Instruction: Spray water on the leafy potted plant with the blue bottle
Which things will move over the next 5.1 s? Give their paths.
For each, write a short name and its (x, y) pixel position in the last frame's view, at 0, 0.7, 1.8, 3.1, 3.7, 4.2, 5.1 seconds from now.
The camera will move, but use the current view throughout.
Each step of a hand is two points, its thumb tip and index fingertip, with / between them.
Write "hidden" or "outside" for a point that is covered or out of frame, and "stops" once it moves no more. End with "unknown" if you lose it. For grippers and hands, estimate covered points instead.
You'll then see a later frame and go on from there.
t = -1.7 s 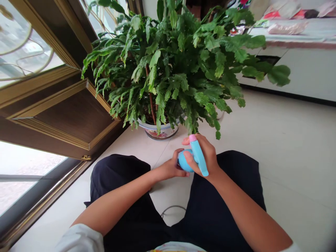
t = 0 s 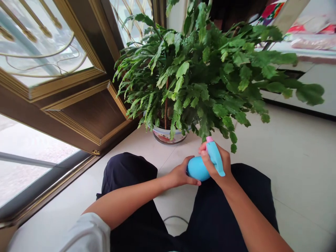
blue spray bottle with pink nozzle: (204, 165) (187, 170) (174, 171) (172, 165) stops
left hand: (202, 187)/(193, 156) (190, 190)/(189, 162) (177, 154)/(173, 154) stops
right hand: (200, 152)/(200, 152) (192, 193)/(193, 153) (174, 188)/(178, 167) (170, 181)/(175, 164) stops

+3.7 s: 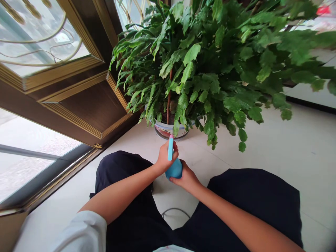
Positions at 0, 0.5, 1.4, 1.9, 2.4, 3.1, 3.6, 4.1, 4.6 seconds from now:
blue spray bottle with pink nozzle: (173, 163) (174, 164) (173, 163) (182, 164) (183, 164) (190, 162) (187, 158) (184, 162) (185, 162)
left hand: (176, 153)/(176, 150) (176, 153)/(176, 150) (178, 153)/(177, 150) (185, 159)/(181, 144) (168, 158)/(179, 161) (180, 161)/(190, 161) (176, 153)/(185, 151) (177, 159)/(185, 162) (176, 162)/(185, 164)
right hand: (171, 178)/(176, 162) (171, 178)/(176, 162) (170, 177)/(175, 162) (179, 166)/(182, 158) (185, 165)/(182, 155) (192, 148)/(192, 137) (187, 147)/(187, 138) (185, 146)/(184, 147) (182, 143)/(181, 142)

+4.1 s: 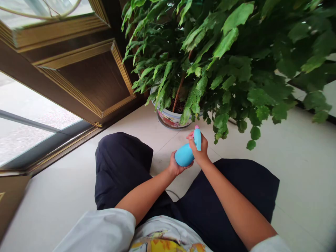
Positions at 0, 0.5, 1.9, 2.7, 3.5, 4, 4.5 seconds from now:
blue spray bottle with pink nozzle: (186, 152) (186, 151) (192, 149) (192, 149) (197, 150) (207, 153) (204, 157)
left hand: (179, 148)/(186, 151) (177, 150)/(184, 154) (180, 151)/(190, 153) (182, 151)/(193, 153) (185, 150)/(196, 154) (192, 153)/(203, 158) (192, 158)/(204, 161)
right hand: (191, 136)/(190, 137) (187, 133)/(186, 132) (195, 130)/(194, 126) (195, 129)/(192, 131) (204, 128)/(201, 127) (217, 133)/(214, 132) (205, 139)/(203, 141)

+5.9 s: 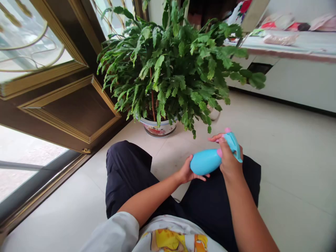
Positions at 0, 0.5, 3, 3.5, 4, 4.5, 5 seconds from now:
blue spray bottle with pink nozzle: (212, 159) (214, 165) (227, 146) (221, 143) (193, 141) (177, 146) (167, 153)
left hand: (192, 152)/(208, 159) (195, 157)/(210, 166) (242, 127)/(239, 129) (230, 125)/(231, 126) (200, 123)/(201, 124) (175, 134)/(177, 137) (161, 140)/(164, 140)
right hand: (220, 137)/(213, 141) (223, 145)/(218, 143) unknown

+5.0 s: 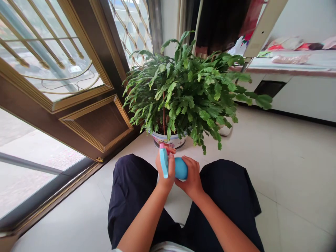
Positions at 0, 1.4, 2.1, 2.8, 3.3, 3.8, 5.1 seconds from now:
blue spray bottle with pink nozzle: (176, 167) (184, 168) (183, 166) (184, 168) (182, 190) (183, 188) (179, 185)
left hand: (171, 153)/(173, 153) (187, 164)/(182, 152) (192, 169)/(181, 146) (190, 166)/(185, 155) (184, 173)/(184, 171) (182, 174)/(183, 173) (179, 173)/(180, 170)
right hand: (176, 174)/(182, 158) (178, 179)/(186, 164) (179, 179)/(187, 163) (178, 178)/(186, 164) (176, 198)/(184, 184) (177, 197)/(184, 182) (174, 193)/(182, 179)

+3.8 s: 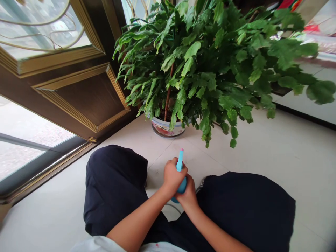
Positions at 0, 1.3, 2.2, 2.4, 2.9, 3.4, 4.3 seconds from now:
blue spray bottle with pink nozzle: (181, 181) (177, 178) (175, 168) (180, 170) (176, 164) (177, 159) (182, 161)
left hand: (182, 167)/(183, 166) (179, 166)/(180, 163) (181, 159)/(178, 147) (169, 158)/(165, 149) (164, 161)/(175, 163) (163, 159)/(172, 157) (170, 161)/(177, 159)
right hand: (173, 188)/(182, 174) (170, 184)/(180, 171) (168, 177)/(176, 161) (176, 172)/(181, 164) (177, 160)/(183, 147) (173, 144)/(178, 133) (182, 143)/(183, 145)

